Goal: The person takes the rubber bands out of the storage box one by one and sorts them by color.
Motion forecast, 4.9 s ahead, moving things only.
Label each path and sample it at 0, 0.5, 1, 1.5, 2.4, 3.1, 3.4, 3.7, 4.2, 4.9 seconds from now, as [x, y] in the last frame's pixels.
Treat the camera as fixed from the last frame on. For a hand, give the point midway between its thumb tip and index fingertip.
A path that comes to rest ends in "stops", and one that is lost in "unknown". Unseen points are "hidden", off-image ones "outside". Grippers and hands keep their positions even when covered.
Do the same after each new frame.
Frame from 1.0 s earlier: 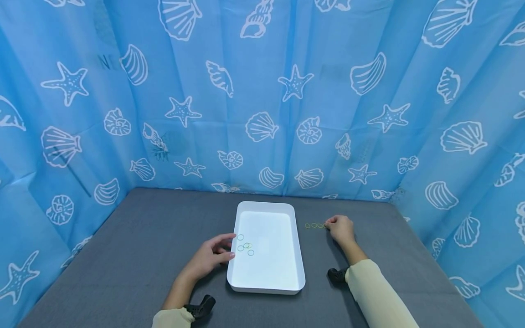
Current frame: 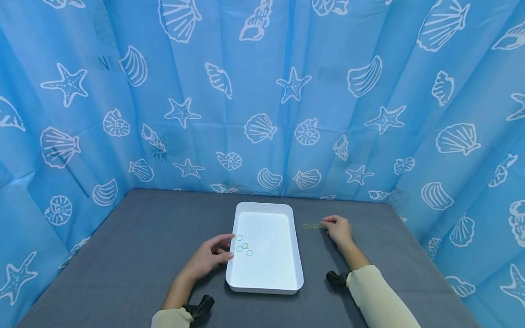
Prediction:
yellow rubber band: [244, 246] [244, 246] [244, 246] [244, 246] [244, 246] [245, 246] [245, 246] [245, 245] [249, 242] [268, 225]
right hand: [327, 223] [314, 216] [293, 215] [275, 220] [254, 240] [253, 245] [252, 245] [253, 245] [257, 241] [274, 223]

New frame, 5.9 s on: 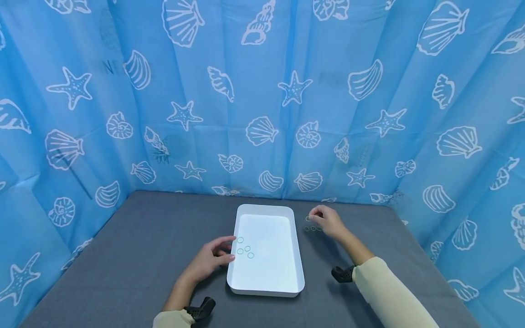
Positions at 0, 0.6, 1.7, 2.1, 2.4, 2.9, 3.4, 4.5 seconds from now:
yellow rubber band: [308, 220] [324, 227] [331, 229] stops
right hand: [316, 217] [332, 226] [339, 229] [339, 229] [338, 226] [328, 221] [306, 216] [265, 232]

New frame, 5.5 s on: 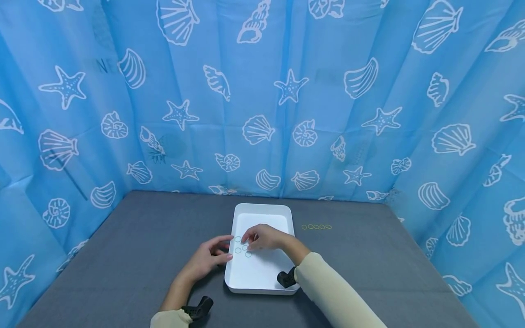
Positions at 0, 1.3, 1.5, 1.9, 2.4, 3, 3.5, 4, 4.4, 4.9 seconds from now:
green rubber band: [245, 247] [245, 247] [245, 246] [245, 246] [244, 246] [250, 238] [268, 220] [287, 217] [296, 222] [303, 229]
right hand: [250, 247] [251, 248] [251, 247] [251, 244] [250, 246] [256, 234] [273, 217] [293, 213] [303, 219] [308, 227]

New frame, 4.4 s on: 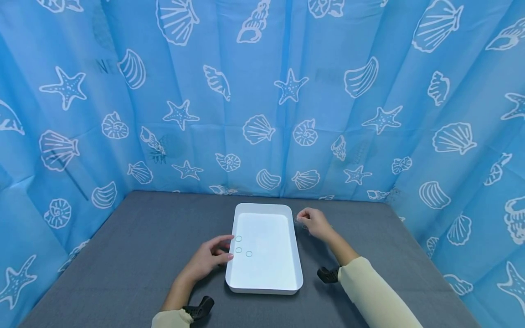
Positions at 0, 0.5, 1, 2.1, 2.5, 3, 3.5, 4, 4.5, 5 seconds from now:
green rubber band: [297, 221] [303, 229] [307, 231] stops
right hand: [304, 219] [309, 227] [312, 230] [313, 229] [309, 219] [293, 212] [276, 217] [260, 236] [253, 246] [253, 253]

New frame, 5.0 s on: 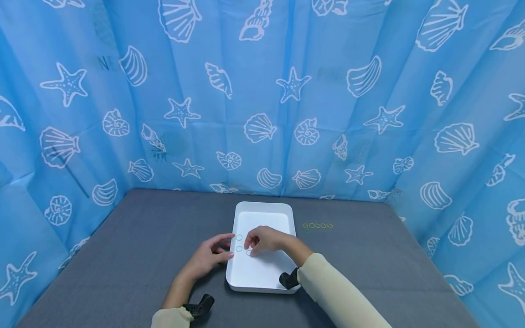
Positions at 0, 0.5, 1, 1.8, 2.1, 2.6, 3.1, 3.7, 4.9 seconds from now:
green rubber band: [249, 252] [249, 253] [249, 251] [262, 226] [271, 219] [288, 218] [300, 227] [312, 231] [314, 231]
right hand: [254, 252] [254, 252] [255, 250] [266, 224] [276, 216] [294, 217] [306, 226] [318, 230] [319, 228]

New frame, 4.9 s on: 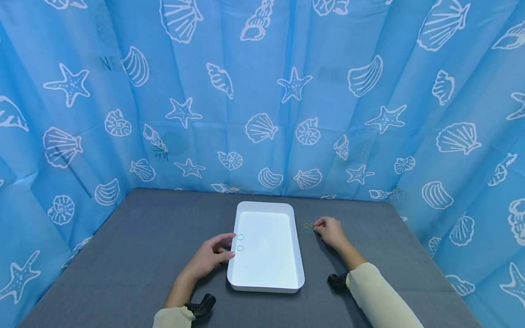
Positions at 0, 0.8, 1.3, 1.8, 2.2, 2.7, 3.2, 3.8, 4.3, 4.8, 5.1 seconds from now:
right hand: [320, 228] [310, 210] [291, 208] [271, 208] [259, 215] [246, 231] [245, 239] [247, 241] [248, 241] [251, 239] [255, 235]

